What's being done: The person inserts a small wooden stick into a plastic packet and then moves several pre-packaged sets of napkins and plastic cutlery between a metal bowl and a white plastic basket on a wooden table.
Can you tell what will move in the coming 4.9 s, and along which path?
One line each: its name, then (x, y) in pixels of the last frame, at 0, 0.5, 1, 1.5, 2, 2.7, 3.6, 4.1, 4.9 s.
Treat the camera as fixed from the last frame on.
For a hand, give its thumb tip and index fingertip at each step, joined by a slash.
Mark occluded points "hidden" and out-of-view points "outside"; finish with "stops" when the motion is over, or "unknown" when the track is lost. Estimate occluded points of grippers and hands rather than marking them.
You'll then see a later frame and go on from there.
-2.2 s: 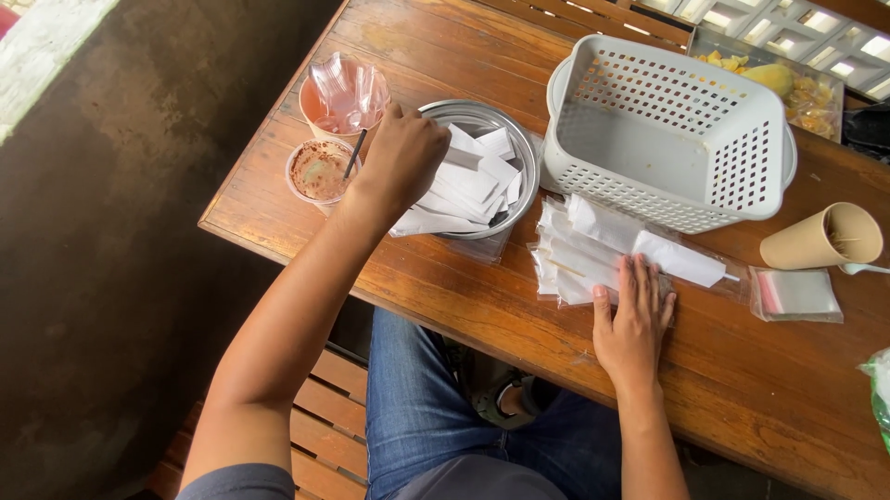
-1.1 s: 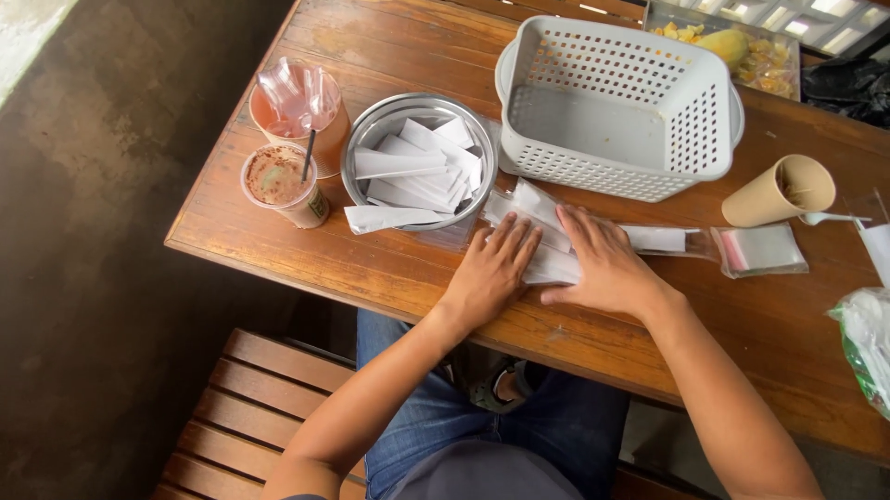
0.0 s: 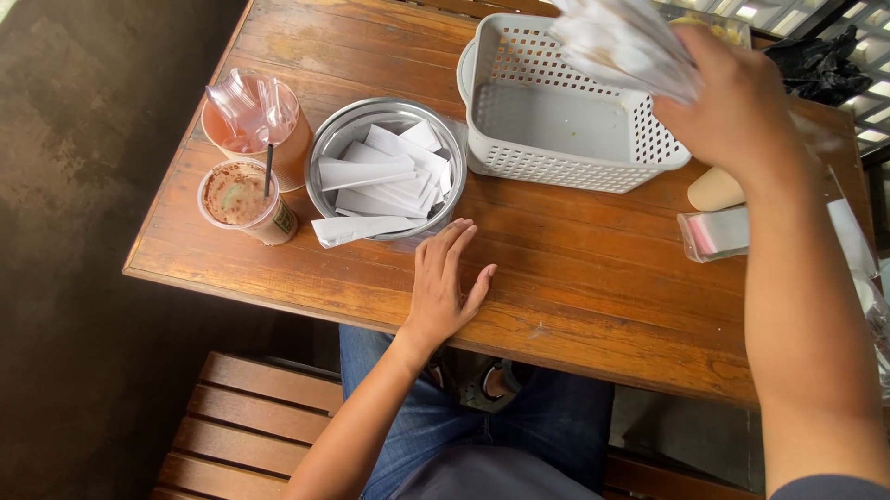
bunch of plastic-wrapped napkin and cutlery packets: (626, 49) (529, 111) (543, 121) stops
single plastic-wrapped napkin packet: (850, 233) (850, 233) (850, 233) (850, 233) (850, 233) (835, 243) outside (597, 91) (572, 95)
right hand: (658, 101)/(662, 44) (540, 150)/(545, 79) (607, 145)/(626, 119) (606, 119)/(591, 71) outside (817, 268)/(822, 279) (822, 203)/(830, 213) (624, 107)/(623, 88) (608, 96)/(610, 91)

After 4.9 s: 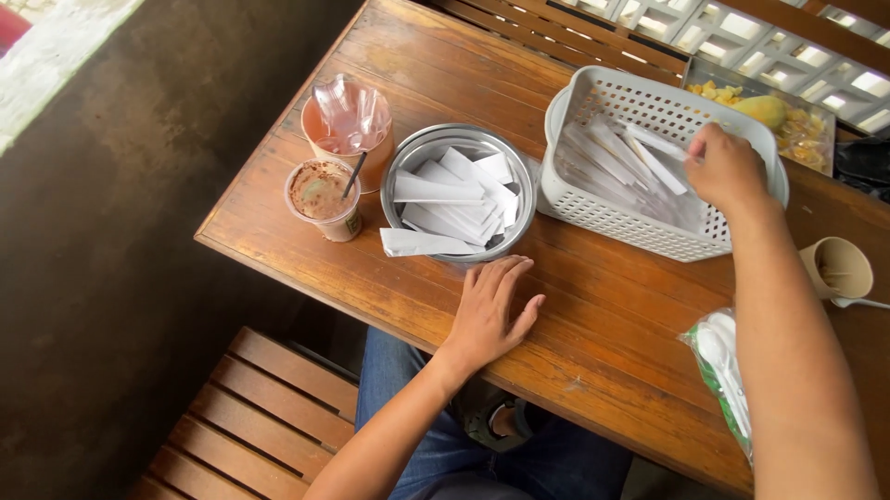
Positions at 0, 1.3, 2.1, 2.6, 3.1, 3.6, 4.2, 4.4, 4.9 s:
clear bag of white plastic spoons: (725, 372) (731, 375) (616, 313) stops
folded white paper napkin: (428, 243) (428, 243) (428, 243) (428, 243) (428, 243) (428, 243) (434, 243) (442, 212) (465, 222)
right hand: (691, 162)/(693, 158) (668, 369)/(713, 345) (550, 326)/(580, 295) stops

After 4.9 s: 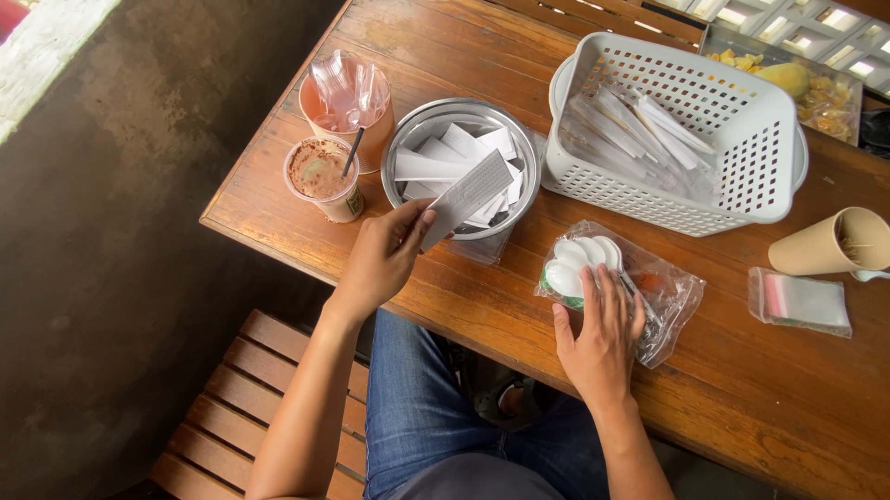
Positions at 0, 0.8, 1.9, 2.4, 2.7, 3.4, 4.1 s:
folded white paper napkin: (466, 197) (464, 181) (482, 191) stops
left hand: (432, 211)/(449, 206) (435, 197)/(444, 176) (468, 212)/(471, 195) (473, 202)/(475, 193) (473, 200)/(476, 192) (468, 199)/(469, 193) (465, 189)/(468, 190)
right hand: (553, 306)/(584, 270) (576, 323)/(579, 302) (580, 319)/(579, 300) (580, 318)/(577, 303) (582, 318)/(576, 306) (585, 320)/(577, 312) (588, 322)/(579, 316)

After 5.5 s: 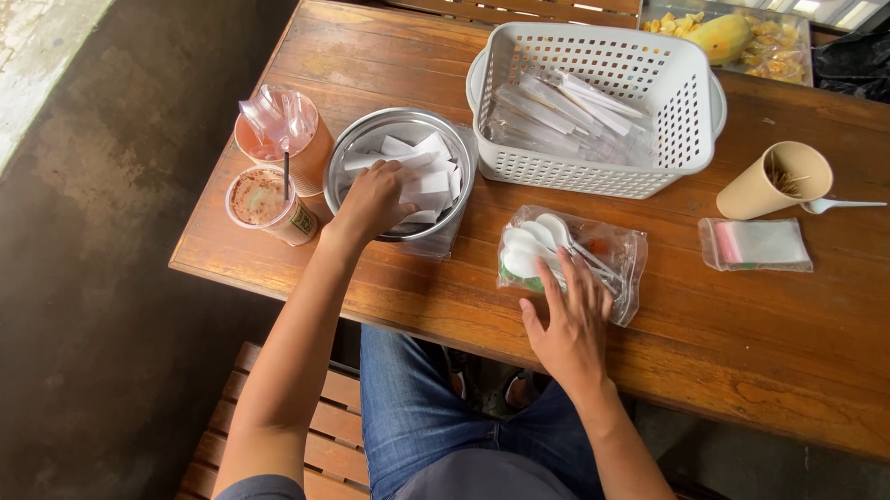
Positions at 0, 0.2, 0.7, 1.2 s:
clear bag of white plastic spoons: (573, 262) (592, 273) (690, 293) (691, 292)
folded white paper napkin: (424, 189) (418, 186) (443, 191) (521, 293)
left hand: (413, 209)/(415, 181) (409, 205)/(409, 183) (451, 197)/(425, 211) (524, 285)/(516, 285)
right hand: (525, 299)/(539, 265) (547, 305)/(568, 270) (631, 311)/(660, 276) (529, 292)/(528, 294)

